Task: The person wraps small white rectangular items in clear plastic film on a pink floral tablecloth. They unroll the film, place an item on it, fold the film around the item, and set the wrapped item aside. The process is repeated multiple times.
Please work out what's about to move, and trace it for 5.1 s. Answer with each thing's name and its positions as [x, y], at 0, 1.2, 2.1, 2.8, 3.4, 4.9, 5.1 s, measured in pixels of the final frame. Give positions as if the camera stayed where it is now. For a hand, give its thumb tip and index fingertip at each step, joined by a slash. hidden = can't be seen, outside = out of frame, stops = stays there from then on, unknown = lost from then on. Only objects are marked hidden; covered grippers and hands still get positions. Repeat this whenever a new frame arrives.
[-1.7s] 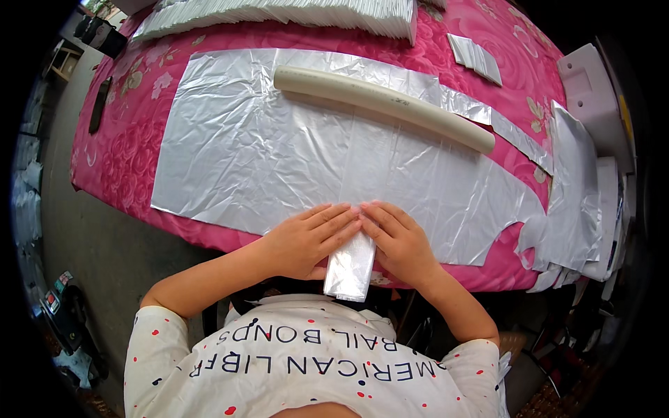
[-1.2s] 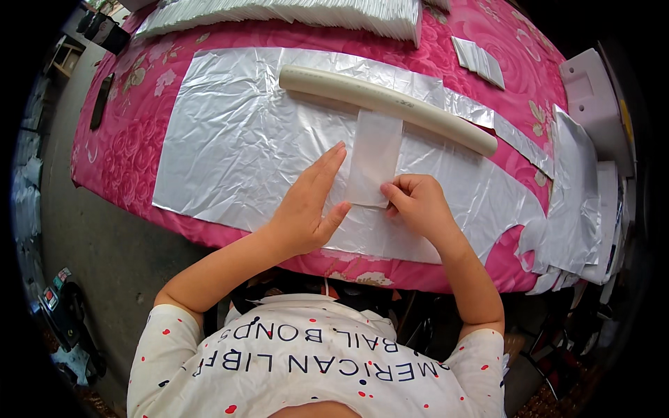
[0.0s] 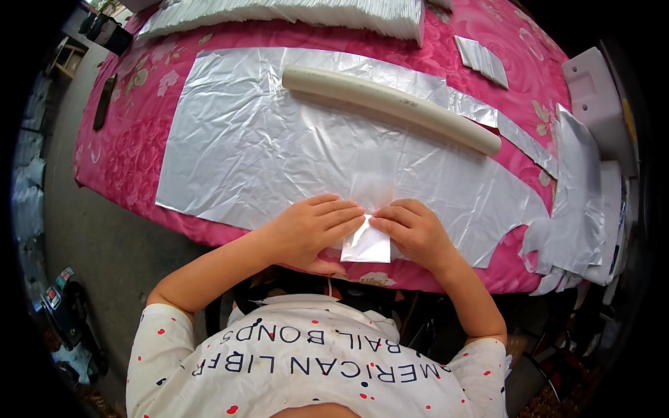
cream plastic pipe: [395, 102] [395, 102] [395, 102] [395, 102] [395, 102] [423, 187] [423, 187]
thin translucent white plastic bag: [369, 211] [380, 184] [386, 173] [319, 216] [499, 72] stops
left hand: [345, 253]/[362, 221] [389, 219]/[381, 156] [302, 257]/[313, 238] [276, 270]/[277, 248] [273, 260]/[281, 250] [411, 235]/[431, 184] [411, 236]/[432, 187]
right hand: [387, 232]/[376, 220] [385, 179]/[391, 198] [344, 193]/[361, 144] [342, 220]/[341, 212] [500, 75]/[510, 73] [470, 219]/[487, 192] [510, 215]/[523, 199]

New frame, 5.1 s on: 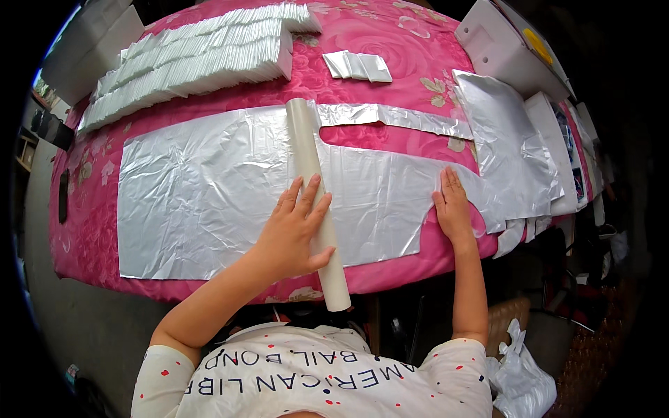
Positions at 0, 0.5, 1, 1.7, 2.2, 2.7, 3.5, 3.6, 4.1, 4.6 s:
cream plastic pipe: [317, 201] [320, 201] [313, 194] [313, 206] [312, 208] [307, 203] [307, 203] [307, 203] [307, 203] [248, 206]
thin translucent white plastic bag: [264, 190] [267, 191] [264, 191] [244, 193] [249, 190] [249, 190] [236, 187] [237, 187] [215, 192] [222, 189]
left hand: [325, 248]/[326, 198] [328, 248]/[332, 199] [255, 223]/[258, 222] [252, 221]/[257, 187] [302, 231]/[298, 194] [300, 232]/[297, 195] [312, 232]/[304, 194] [311, 231]/[305, 193] [267, 120]/[290, 126] [165, 145]/[189, 138]
right hand: [435, 194]/[444, 172] [460, 196]/[467, 198] [302, 291]/[299, 265] [320, 308]/[333, 303] [314, 240]/[333, 253] [377, 92]/[364, 90] [154, 204]/[154, 180] [152, 228]/[150, 199] [319, 226]/[315, 192] [232, 281]/[211, 243]

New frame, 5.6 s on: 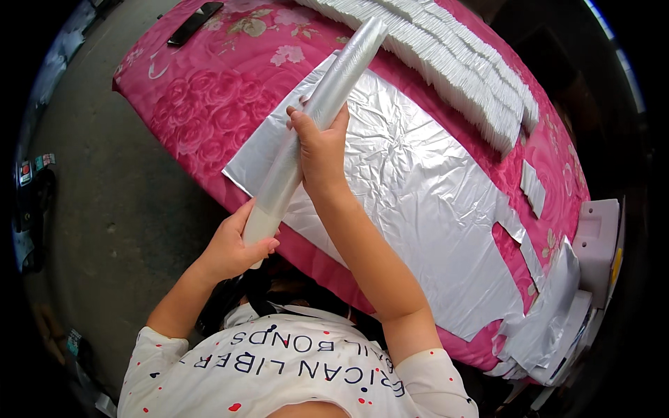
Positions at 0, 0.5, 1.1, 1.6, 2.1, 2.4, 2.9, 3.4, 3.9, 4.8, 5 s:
cream plastic pipe: [306, 138] [414, 163] [402, 205] [355, 263] [348, 265] [327, 277] [381, 264] [417, 251] [431, 255] [461, 198] [470, 189]
thin translucent white plastic bag: [317, 120] [437, 146] [427, 189] [393, 256] [385, 261] [440, 246] [422, 238] [436, 235] [429, 241] [422, 248] [422, 248]
left hand: [275, 245]/[270, 199] [354, 234]/[353, 207] [360, 250]/[358, 247] [318, 302]/[308, 299] [310, 306]/[305, 296] [268, 311]/[274, 302] [353, 265]/[369, 242] [366, 323]/[399, 284] [370, 331]/[397, 292] [361, 318]/[393, 308] [358, 311]/[385, 301]
right hand: [296, 113]/[330, 94] [408, 156]/[421, 131] [412, 196]/[418, 176] [478, 208]/[472, 203] [450, 225]/[446, 229] [513, 227]/[508, 230] [493, 207]/[488, 208] [484, 194]/[482, 188] [438, 278]/[451, 252] [464, 216]/[468, 192] [454, 237]/[452, 213]

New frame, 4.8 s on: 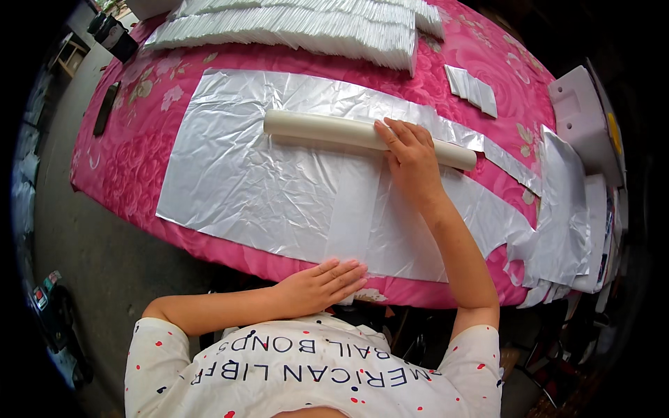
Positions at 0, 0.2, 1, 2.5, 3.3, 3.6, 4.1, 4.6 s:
cream plastic pipe: [374, 136] [379, 122] stops
thin translucent white plastic bag: [354, 204] [354, 204] [366, 212] [353, 231] [358, 204] [364, 204] [361, 214] [358, 196]
left hand: [334, 300]/[361, 279] [325, 294]/[349, 274] [344, 230]/[342, 189] [337, 273]/[348, 243] [341, 216]/[325, 167] [356, 220]/[355, 168] [382, 247]/[366, 175] [286, 286]/[297, 278]
right hand: [392, 152]/[379, 126] [390, 179]/[370, 155] [370, 219]/[367, 213] [368, 252]/[359, 239] [370, 212]/[373, 221] [370, 211]/[374, 222] [372, 225]/[382, 223] [320, 215]/[332, 172]

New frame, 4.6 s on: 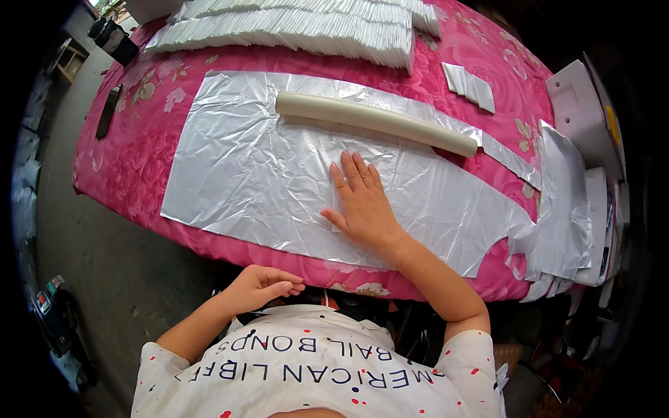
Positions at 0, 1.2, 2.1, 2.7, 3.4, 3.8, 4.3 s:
cream plastic pipe: [380, 119] [380, 119] [383, 185] [400, 204] [404, 207] [409, 205] [398, 203]
thin translucent white plastic bag: [359, 191] [485, 99] stops
thin translucent white plastic bag: [303, 173] [303, 173] [303, 173] [303, 173] [381, 184] [358, 176] [324, 171]
left hand: [290, 283]/[300, 275] [286, 269]/[291, 253] [387, 238]/[394, 183] [403, 260]/[415, 216] [403, 260]/[421, 215] [404, 236]/[405, 227] [206, 157]/[214, 137]
right hand: [322, 212]/[332, 169] [488, 100]/[498, 99] [439, 252]/[455, 219] [475, 238]/[489, 218] [520, 246]/[524, 249] [382, 285]/[392, 265] [369, 302]/[393, 295]

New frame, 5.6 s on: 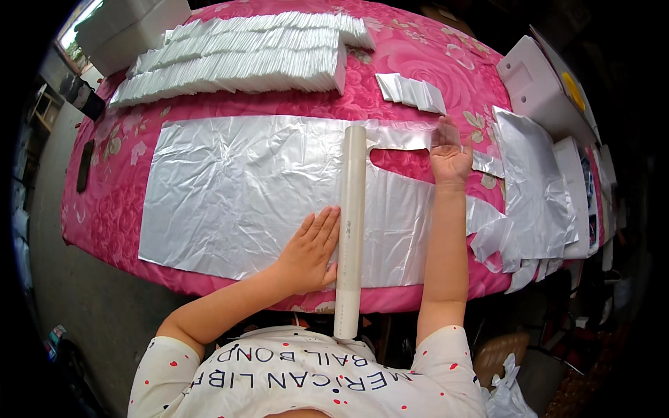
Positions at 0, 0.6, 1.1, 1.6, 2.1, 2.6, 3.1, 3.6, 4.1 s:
cream plastic pipe: [351, 230] [351, 230] [351, 230] [341, 226] [195, 212] [163, 203] [196, 195] [255, 220] [253, 263]
thin translucent white plastic bag: [284, 196] [273, 195] [244, 194] [265, 195] [198, 203] [170, 188] [208, 169] [271, 196] [264, 238]
left hand: [335, 264]/[337, 218] [345, 266]/[347, 220] [318, 218]/[318, 180] [301, 123]/[321, 134] [135, 221]/[154, 208] [176, 281]/[144, 258] [187, 290]/[228, 266] [239, 309]/[254, 293] [216, 329]/[250, 328]
right hand: [467, 134]/[451, 118] [206, 161]/[210, 157] [280, 252]/[267, 223] [347, 261]/[342, 223] [201, 277]/[185, 252] [151, 209]/[149, 173] [174, 172]/[187, 153] [263, 154]/[275, 141] [318, 157]/[313, 161]

